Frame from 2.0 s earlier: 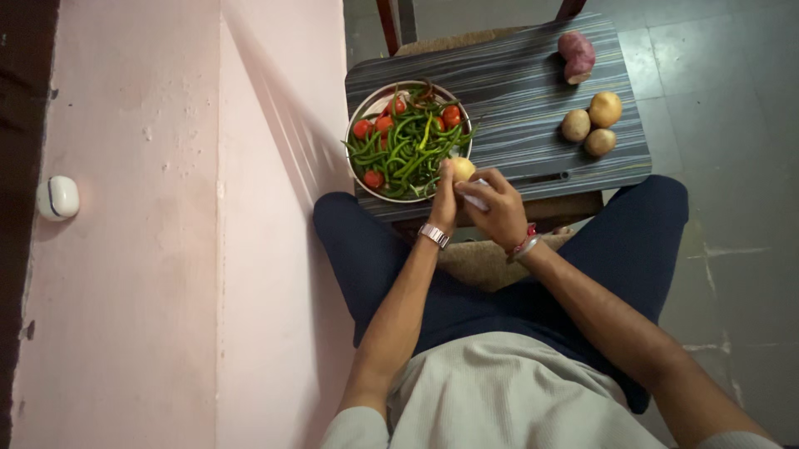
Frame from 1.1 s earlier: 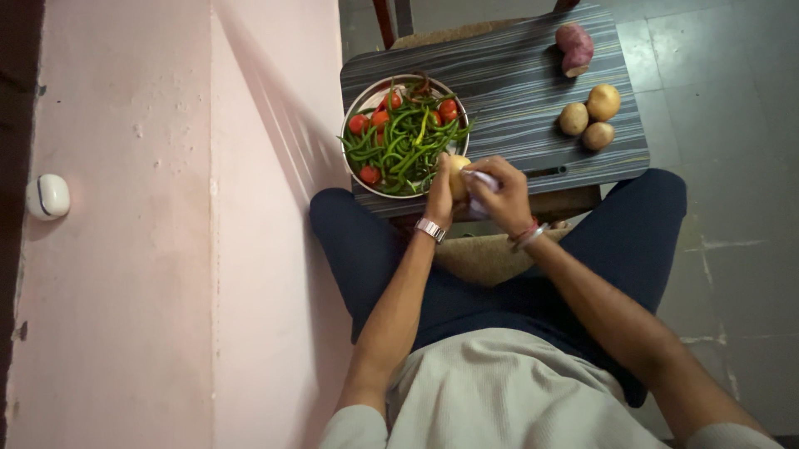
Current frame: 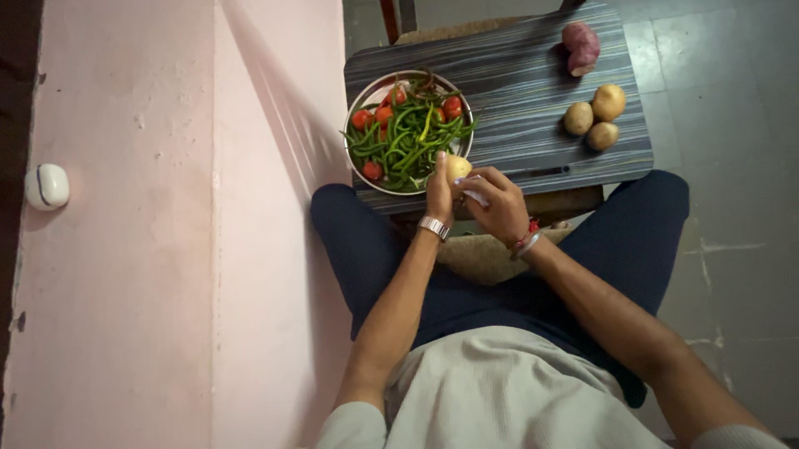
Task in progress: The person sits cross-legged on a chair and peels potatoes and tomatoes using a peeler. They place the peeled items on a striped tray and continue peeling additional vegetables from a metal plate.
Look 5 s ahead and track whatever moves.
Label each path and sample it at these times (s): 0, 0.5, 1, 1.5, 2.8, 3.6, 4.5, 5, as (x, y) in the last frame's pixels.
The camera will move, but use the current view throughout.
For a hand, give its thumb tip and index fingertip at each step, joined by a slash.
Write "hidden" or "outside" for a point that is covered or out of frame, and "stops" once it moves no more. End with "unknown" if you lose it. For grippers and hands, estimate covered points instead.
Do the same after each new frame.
pale yellow potato: (458, 171) (461, 173) (475, 183) (461, 167) (474, 182) (472, 175) (468, 170) (462, 175)
small white cloth: (474, 193) (478, 190) (491, 175) (474, 189) (490, 185) (492, 183) (483, 189) (489, 181)
left hand: (438, 155)/(464, 166) (442, 159)/(465, 167) (470, 164)/(475, 169) (446, 158)/(464, 171) (469, 165)/(472, 173) (464, 163)/(470, 169) (457, 164)/(463, 170) (449, 160)/(459, 162)
right hand: (466, 196)/(460, 182) (463, 184)/(461, 176) (484, 172)/(480, 161) (465, 192)/(462, 178) (481, 182)/(479, 165) (483, 180)/(478, 170) (471, 187)/(468, 174) (478, 178)/(478, 167)

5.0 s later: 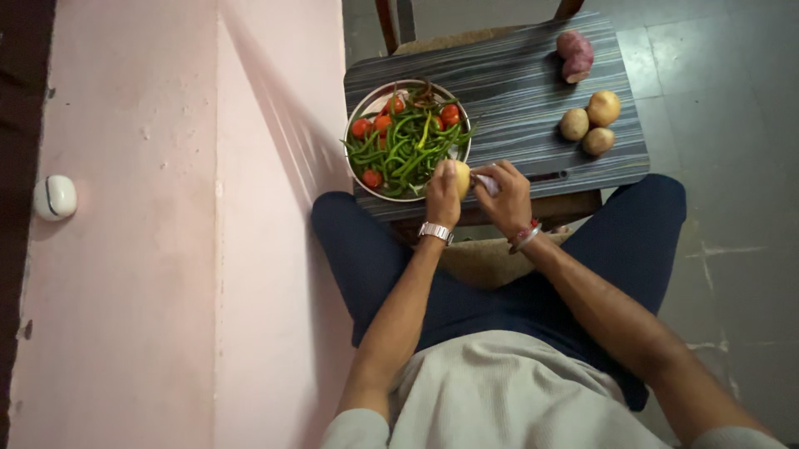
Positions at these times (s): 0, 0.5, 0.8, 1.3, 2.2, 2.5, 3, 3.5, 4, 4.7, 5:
small white cloth: (487, 183) (478, 195) (480, 190) (465, 203) (464, 204) (479, 190) (457, 211) (476, 195) (461, 213) (476, 203) (469, 207)
left hand: (448, 163)/(458, 165) (438, 170)/(453, 167) (433, 165)/(453, 168) (437, 166)/(458, 167) (434, 164)/(454, 166) (450, 167)/(469, 172) (429, 162)/(446, 164) (446, 168)/(465, 174) (427, 161)/(447, 165) (436, 164)/(458, 172) (428, 159)/(450, 166)
right hand: (477, 181)/(476, 170) (466, 194)/(464, 181) (471, 189)/(469, 176) (456, 204)/(454, 190) (456, 206)/(452, 193) (468, 190)/(467, 175) (449, 215)/(446, 202) (465, 194)/(464, 182) (452, 215)/(448, 202) (461, 199)/(459, 186) (457, 210)/(454, 194)

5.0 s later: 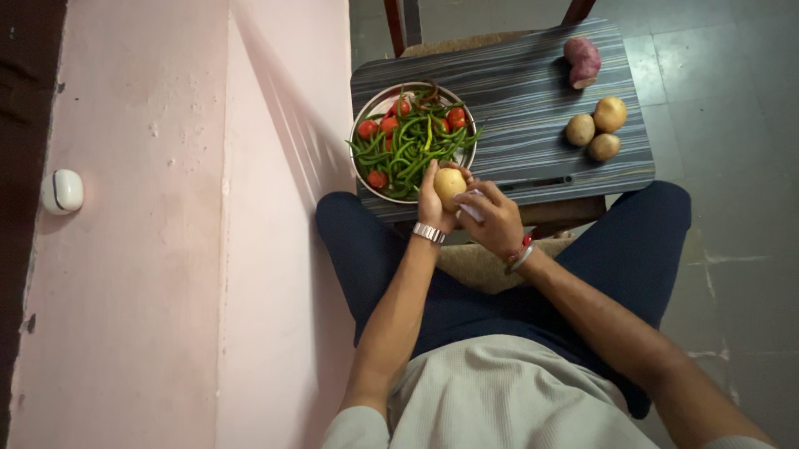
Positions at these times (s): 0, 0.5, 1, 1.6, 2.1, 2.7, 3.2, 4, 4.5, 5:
pale yellow potato: (449, 187) (444, 187) (446, 188) (443, 185) (442, 187) (445, 186) (453, 186) (464, 186) stops
small white cloth: (472, 210) (473, 211) (478, 206) (469, 213) (463, 214) (463, 213) (467, 214) (482, 197) (478, 200) (471, 207)
left hand: (431, 161)/(453, 167) (426, 161)/(446, 168) (431, 162)/(449, 168) (422, 162)/(442, 165) (425, 165)/(442, 166) (431, 165)/(448, 169) (440, 166)/(456, 171) (451, 168)/(471, 175) (455, 168)/(473, 178) (447, 166)/(469, 176)
right hand: (460, 212)/(457, 196) (456, 209)/(455, 197) (463, 204)/(462, 192) (458, 214)/(456, 202) (453, 217)/(451, 203) (453, 218)/(452, 202) (454, 217)/(455, 201) (468, 195)/(470, 183) (467, 202)/(466, 186) (461, 209)/(460, 193)

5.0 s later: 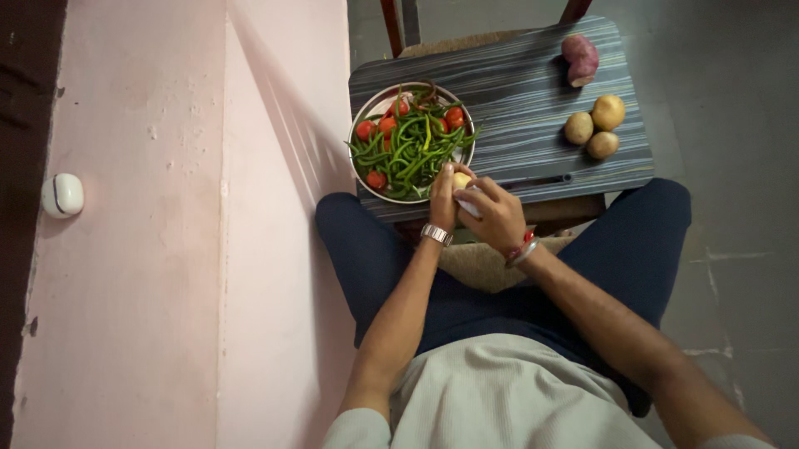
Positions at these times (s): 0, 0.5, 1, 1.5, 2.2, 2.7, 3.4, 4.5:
small white cloth: (469, 206) (464, 209) (477, 197) (479, 191) (484, 184) (472, 201) (487, 191) (469, 206)
right hand: (460, 208)/(458, 192) (452, 213)/(454, 198) (466, 197)/(466, 183) (468, 192)/(466, 177) (476, 186)/(474, 169) (458, 201)/(457, 187) (474, 189)/(474, 176) (457, 207)/(457, 192)

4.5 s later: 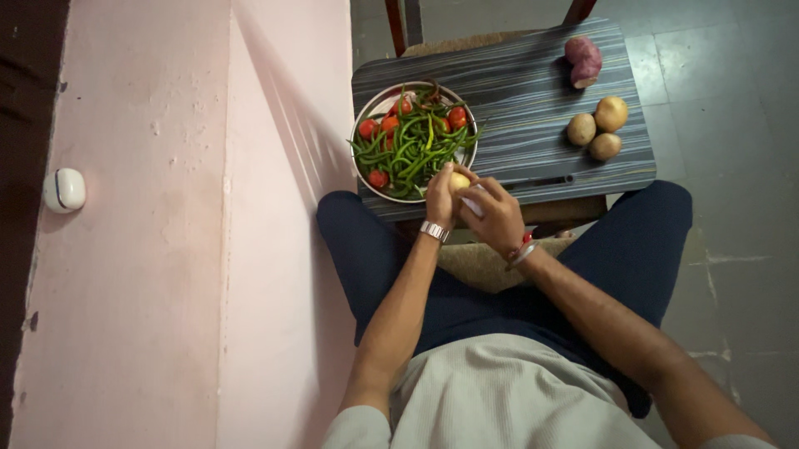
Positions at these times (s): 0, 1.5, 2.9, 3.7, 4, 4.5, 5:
pale yellow potato: (459, 183) (456, 188) (446, 191) (441, 189) (443, 191) (444, 191) (439, 187)
left hand: (447, 164)/(467, 174) (449, 167)/(460, 171) (432, 162)/(443, 171) (427, 162)/(437, 170) (432, 164)/(441, 171) (431, 164)/(441, 171) (419, 164)/(436, 168)

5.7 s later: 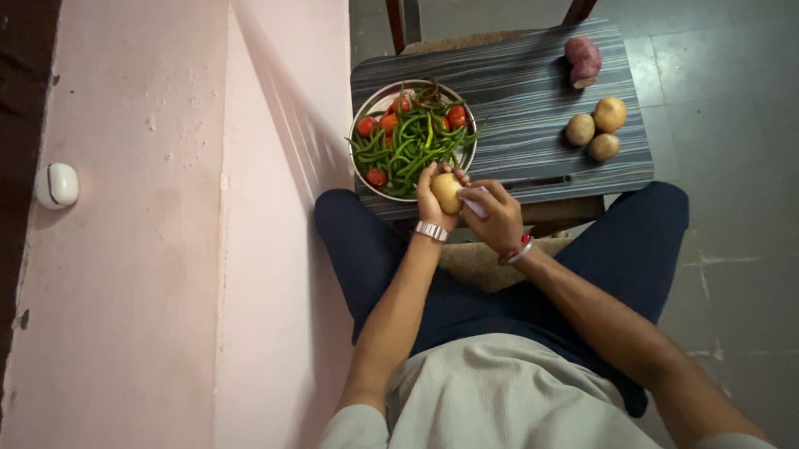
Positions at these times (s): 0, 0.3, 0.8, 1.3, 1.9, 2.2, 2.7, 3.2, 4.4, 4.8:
pale yellow potato: (447, 192) (448, 188) (453, 188) (465, 185) (464, 185) (464, 186) (464, 186) (465, 186) (463, 190) (461, 192)
small white cloth: (476, 206) (463, 218) (467, 215) (479, 201) (478, 200) (474, 207) (473, 207) (474, 207) (479, 201) (481, 196)
left hand: (431, 164)/(446, 172) (434, 164)/(448, 172) (441, 163)/(453, 173) (456, 171)/(468, 170) (450, 165)/(473, 174) (448, 165)/(475, 173) (450, 165)/(477, 174) (454, 166)/(479, 174) (449, 164)/(478, 174) (443, 163)/(475, 172)
right hand: (462, 204)/(462, 191) (450, 220)/(451, 205) (453, 213)/(454, 200) (468, 200)/(470, 186) (466, 198)/(467, 187) (464, 208)/(465, 194) (462, 208)/(462, 194) (462, 208)/(463, 192) (468, 199)/(468, 186) (470, 192)/(470, 181)

